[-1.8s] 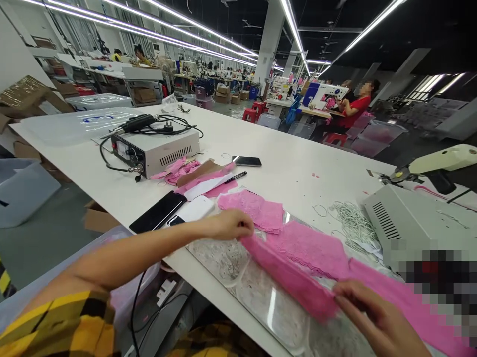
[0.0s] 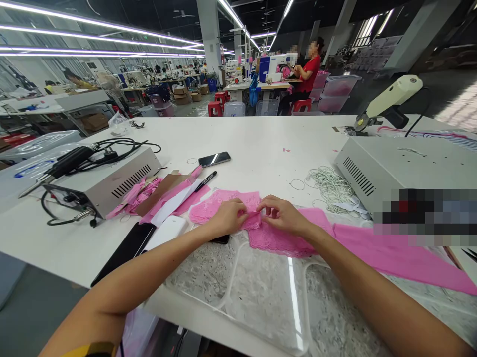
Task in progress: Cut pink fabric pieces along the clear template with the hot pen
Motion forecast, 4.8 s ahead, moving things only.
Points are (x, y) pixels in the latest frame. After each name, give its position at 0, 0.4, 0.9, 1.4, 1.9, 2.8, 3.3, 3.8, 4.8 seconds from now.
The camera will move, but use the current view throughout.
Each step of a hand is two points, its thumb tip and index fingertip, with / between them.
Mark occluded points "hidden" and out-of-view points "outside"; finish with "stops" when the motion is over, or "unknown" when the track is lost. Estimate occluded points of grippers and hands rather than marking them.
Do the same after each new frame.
sheer pink lace piece: (287, 232) (287, 232) (287, 232) (292, 229) (283, 234) (269, 299) (271, 291) stops
sheer pink lace piece: hidden hidden hidden hidden hidden (294, 233) (286, 232) (285, 234) (378, 297)
left hand: (248, 214)/(246, 218) (243, 212)/(241, 216) (246, 211)/(242, 214) (264, 238)/(263, 239) (265, 225)/(267, 231) (241, 251)/(245, 256) (257, 232)/(261, 236) (262, 228)/(264, 235) (344, 259)/(353, 248)
right hand: (262, 217)/(256, 215) (259, 213)/(260, 218) (253, 212)/(263, 218) (298, 227)/(298, 232) (297, 240)/(299, 237) (299, 276)/(295, 276) (295, 249)/(293, 247) (291, 247)/(290, 240) (472, 309)/(454, 296)

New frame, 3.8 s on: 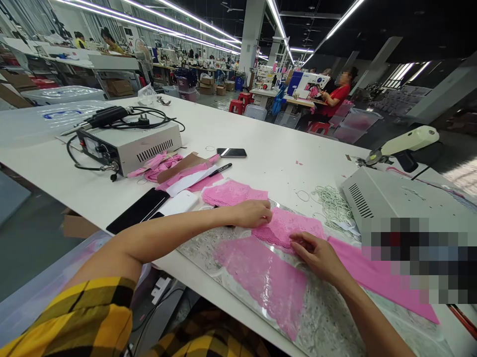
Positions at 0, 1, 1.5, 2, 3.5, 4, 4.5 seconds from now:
sheer pink lace piece: (287, 229) (354, 296) (381, 344) (356, 329) (371, 335) hidden hidden
plain pink fabric piece: (380, 277) (380, 277) (380, 277) (380, 277) (373, 263) (370, 331) (394, 347)
plain pink fabric piece: hidden hidden hidden hidden hidden (389, 342) outside
left hand: (266, 220)/(266, 227) (334, 260)/(343, 254) (318, 313)/(328, 306) (289, 319)/(305, 296) (356, 258)/(348, 261) (330, 330)/(327, 336) (329, 338)/(321, 341)
right hand: (289, 241)/(287, 237) (429, 316)/(417, 309) outside (395, 327)/(386, 315) (387, 281)/(378, 274) outside outside/(348, 356)

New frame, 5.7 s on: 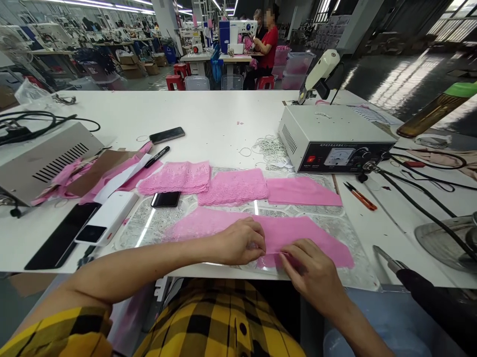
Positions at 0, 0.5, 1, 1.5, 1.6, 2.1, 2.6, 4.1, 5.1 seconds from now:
plain pink fabric piece: (302, 238) (290, 234) (238, 227) (229, 239) (233, 240) (224, 237) (219, 237) (212, 234) (212, 234)
plain pink fabric piece: (304, 244) (287, 246) (287, 246) (287, 246) (287, 246) (287, 246) (287, 246) (299, 240) (296, 242)
black hot cutting pen: (432, 297) (432, 297) (432, 297) (432, 297) (432, 297) (432, 297) (432, 297) (432, 297) outside
left hand: (263, 254)/(263, 259) (257, 247)/(261, 255) (236, 204)/(238, 228) (212, 224)/(207, 229) (210, 225)/(208, 229) (199, 226)/(200, 233) (188, 227)/(193, 231) (266, 251)/(279, 234) (302, 252)/(318, 245)
right hand: (282, 253)/(281, 255) (307, 253)/(302, 247) (243, 222)/(234, 222) (252, 225)/(250, 224) (259, 229)/(261, 229) (257, 223)/(258, 229) (249, 216)/(248, 219) (344, 252)/(339, 246) (440, 304)/outside

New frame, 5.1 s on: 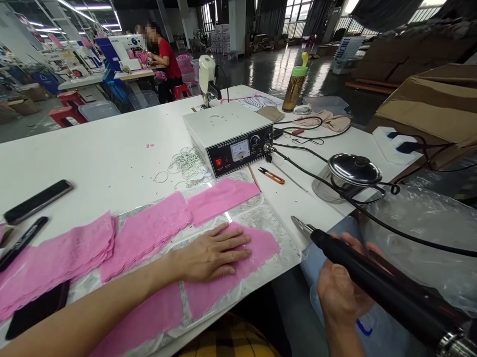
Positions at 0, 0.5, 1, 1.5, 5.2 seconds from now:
black hot cutting pen: (380, 288) (356, 274) (335, 262) (325, 258) hidden

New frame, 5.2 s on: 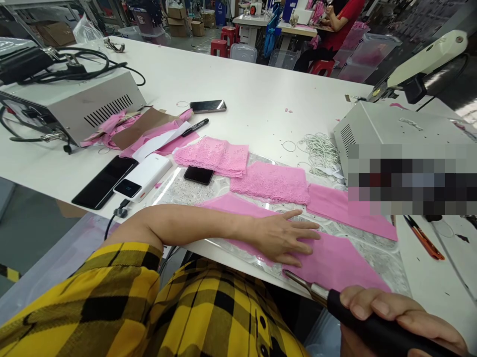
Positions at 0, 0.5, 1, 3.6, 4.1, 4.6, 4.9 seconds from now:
black hot cutting pen: hidden hidden (381, 325) hidden hidden hidden (207, 211)
left hand: (300, 268)/(304, 254) (284, 258)/(288, 254) (246, 256)/(262, 257) (205, 216)/(214, 217) (187, 208)/(201, 209) (176, 213)/(197, 217) (178, 214)/(197, 217)

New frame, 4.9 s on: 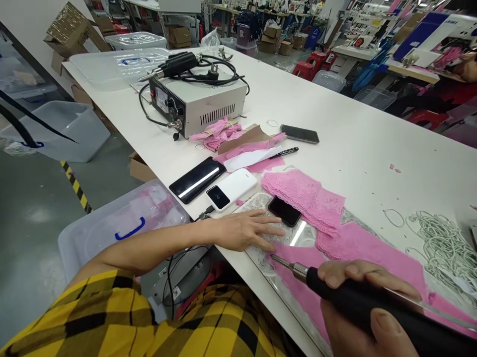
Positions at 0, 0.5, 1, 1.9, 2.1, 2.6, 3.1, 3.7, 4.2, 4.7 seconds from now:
black hot cutting pen: (369, 307) (361, 299) (359, 300) outside outside outside outside outside outside outside
left hand: (253, 238)/(272, 254) (256, 240)/(272, 254) (255, 239)/(271, 253) (276, 264)/(290, 264) (282, 270)/(294, 267) (292, 283)/(306, 283) (358, 350)/(370, 334) outside/(378, 338) stops
right hand: (378, 306)/(372, 282) (367, 300)/(360, 279) (365, 298)/(359, 278) outside (455, 310)/(467, 298) outside outside outside outside outside

